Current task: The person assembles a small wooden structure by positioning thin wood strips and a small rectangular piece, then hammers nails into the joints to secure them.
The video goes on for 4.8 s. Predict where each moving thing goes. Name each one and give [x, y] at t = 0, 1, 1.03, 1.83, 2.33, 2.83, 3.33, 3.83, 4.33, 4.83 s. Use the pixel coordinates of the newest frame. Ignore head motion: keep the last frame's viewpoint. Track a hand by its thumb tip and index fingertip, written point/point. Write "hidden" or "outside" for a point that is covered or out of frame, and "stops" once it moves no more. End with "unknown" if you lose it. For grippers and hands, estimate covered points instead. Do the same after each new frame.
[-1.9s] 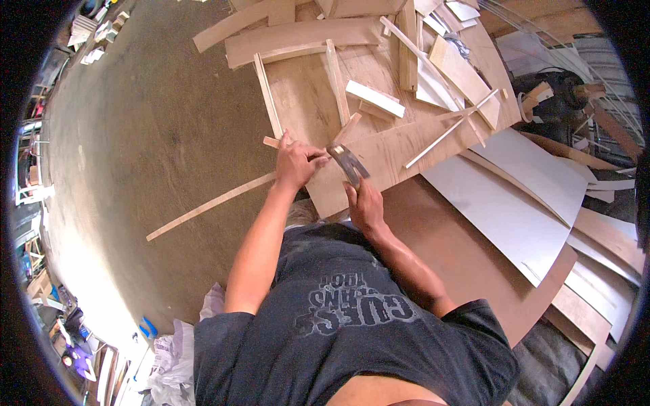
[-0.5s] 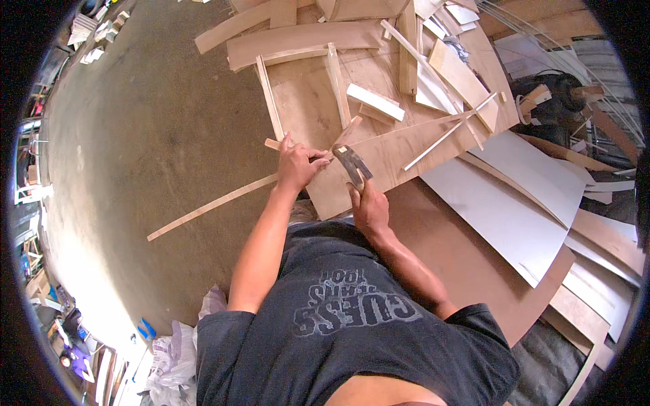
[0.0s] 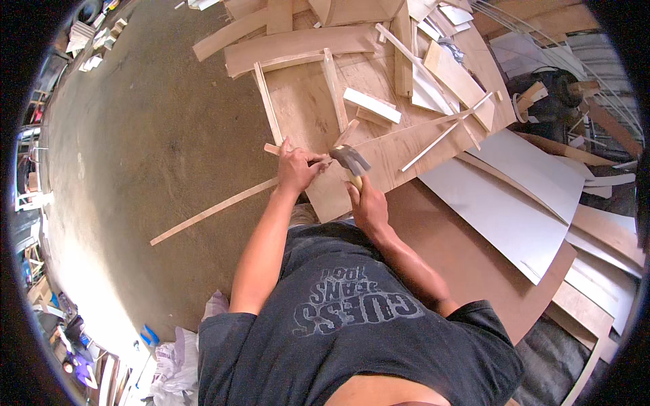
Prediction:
claw hammer with wooden handle: [353, 168] [350, 172] [351, 169] [350, 170] [353, 172] [360, 166] [392, 175] [405, 130] [386, 104] [367, 98]
long thin wood strip: [319, 164] [318, 163] [318, 162] [316, 162] [318, 159] [319, 158] [324, 152] [313, 154] stops
left hand: [325, 163]/[321, 160] [326, 164]/[321, 156] [325, 164]/[320, 156] [327, 164]/[318, 158] [326, 163]/[318, 158] [323, 163]/[319, 157] [332, 168]/[330, 155] [354, 171]/[348, 158] [345, 165]/[341, 161] [339, 172]/[331, 167]
right hand: [348, 188]/[358, 185] [347, 187]/[359, 187] [347, 187]/[359, 187] [348, 185]/[358, 182] [350, 184]/[361, 181] [354, 182]/[363, 180] [392, 187]/[395, 183] [412, 147]/[413, 132] [396, 117]/[393, 103] [377, 110]/[375, 95]

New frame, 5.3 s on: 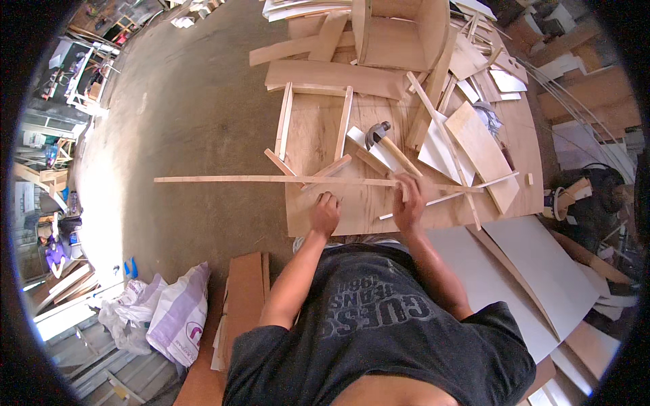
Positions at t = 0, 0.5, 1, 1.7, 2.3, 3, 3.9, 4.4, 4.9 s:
left hand: [340, 204]/[336, 202] [329, 217]/[330, 213] [295, 207]/[295, 204] [296, 183]/[298, 178] [298, 180]/[297, 180] [296, 175]/[296, 172] [301, 180]/[301, 178] stops
right hand: [399, 185]/[399, 176] [347, 204]/[351, 198] [351, 194]/[356, 196] [326, 170]/[323, 164] [324, 171]/[323, 166] [309, 179]/[309, 173] [307, 181]/[308, 177] [309, 180]/[309, 177] [312, 179]/[314, 175]

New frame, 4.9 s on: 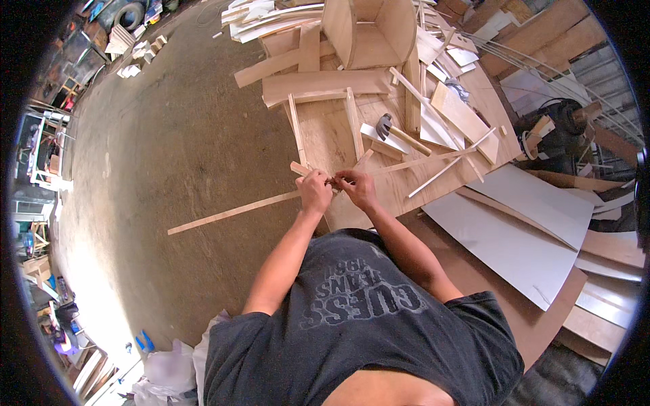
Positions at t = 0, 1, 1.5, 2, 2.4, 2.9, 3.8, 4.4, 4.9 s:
claw hammer with wooden handle: [397, 133] [397, 133] [397, 133] [397, 133] [397, 133] [397, 133] [393, 123] [353, 195] [358, 188]
right hand: [338, 181]/[337, 177] [335, 180]/[336, 175] [335, 180]/[336, 175] [337, 179]/[337, 175] [337, 177]/[336, 174] [340, 174]/[341, 169] [388, 131]/[393, 131] [348, 206]/[358, 198] [352, 202]/[362, 192]

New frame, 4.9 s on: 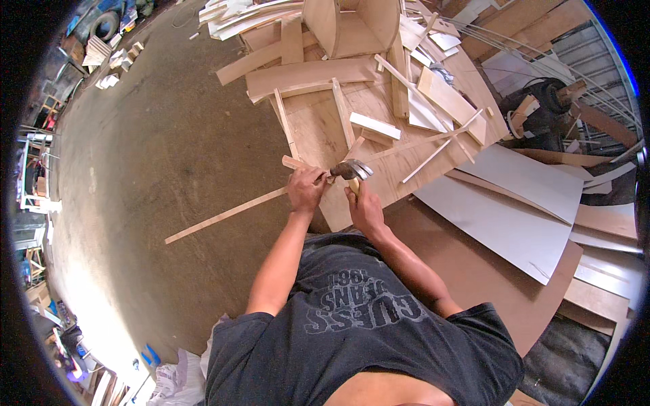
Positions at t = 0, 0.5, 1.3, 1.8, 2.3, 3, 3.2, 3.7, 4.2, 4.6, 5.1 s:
claw hammer with wooden handle: [352, 178] [344, 178] [346, 178] [347, 177] [342, 177] [344, 177] [344, 176] [343, 177] [341, 178] [344, 171] [339, 179]

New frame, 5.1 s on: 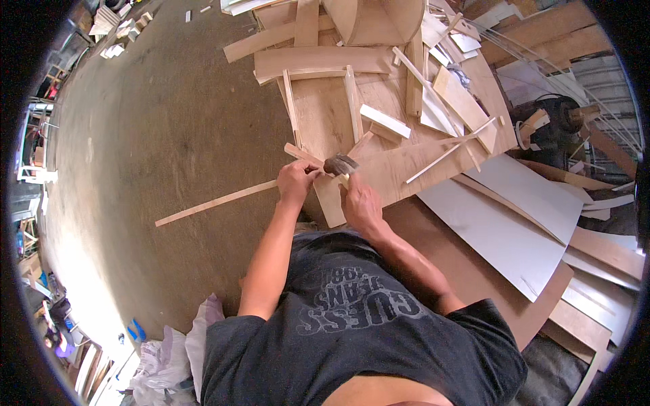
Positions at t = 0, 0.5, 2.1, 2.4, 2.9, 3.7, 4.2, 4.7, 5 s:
claw hammer with wooden handle: [343, 173] [345, 169] [360, 165] [351, 166] [339, 168] [358, 167] [385, 179] [395, 126] [391, 114]
left hand: [323, 171]/[317, 166] [322, 170]/[316, 166] [320, 169]/[314, 164] [314, 171]/[308, 163] [308, 170]/[305, 163] [307, 171]/[306, 163] [325, 179]/[318, 161] [337, 181]/[332, 145] [329, 171]/[330, 163]
right hand: [344, 187]/[351, 180] [346, 185]/[354, 177] [356, 179]/[365, 180] [348, 181]/[357, 179] [340, 182]/[350, 178] [357, 177]/[365, 173] [378, 187]/[385, 181] [400, 138]/[402, 125] [397, 125]/[396, 112]

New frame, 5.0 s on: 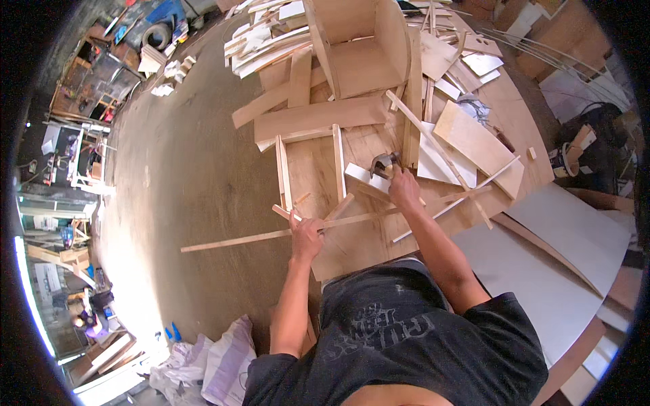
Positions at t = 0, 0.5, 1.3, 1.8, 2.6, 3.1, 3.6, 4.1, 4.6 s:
house-shaped wooden frame: [311, 176] [307, 188] [300, 206] [298, 196] [287, 188] [286, 197] [306, 212] [324, 220] [338, 228]
long thin wood strip: [330, 224] [327, 218] [311, 212] [300, 169] [289, 162] [277, 157] [296, 164] [310, 158] [315, 171]
left hand: [320, 232]/[320, 224] [314, 234]/[313, 220] [254, 242]/[244, 231] [218, 201]/[218, 193] [218, 184]/[221, 179] [215, 208]/[214, 178] [276, 227]/[265, 194] [284, 213]/[277, 191] [295, 213]/[290, 201]
right hand: [392, 180]/[393, 165] [358, 229]/[354, 212] [357, 220]/[355, 209] [360, 176]/[358, 164] [308, 205]/[298, 160] [307, 201]/[295, 158] [331, 210]/[322, 167] [344, 198]/[331, 166] [343, 193]/[330, 169]

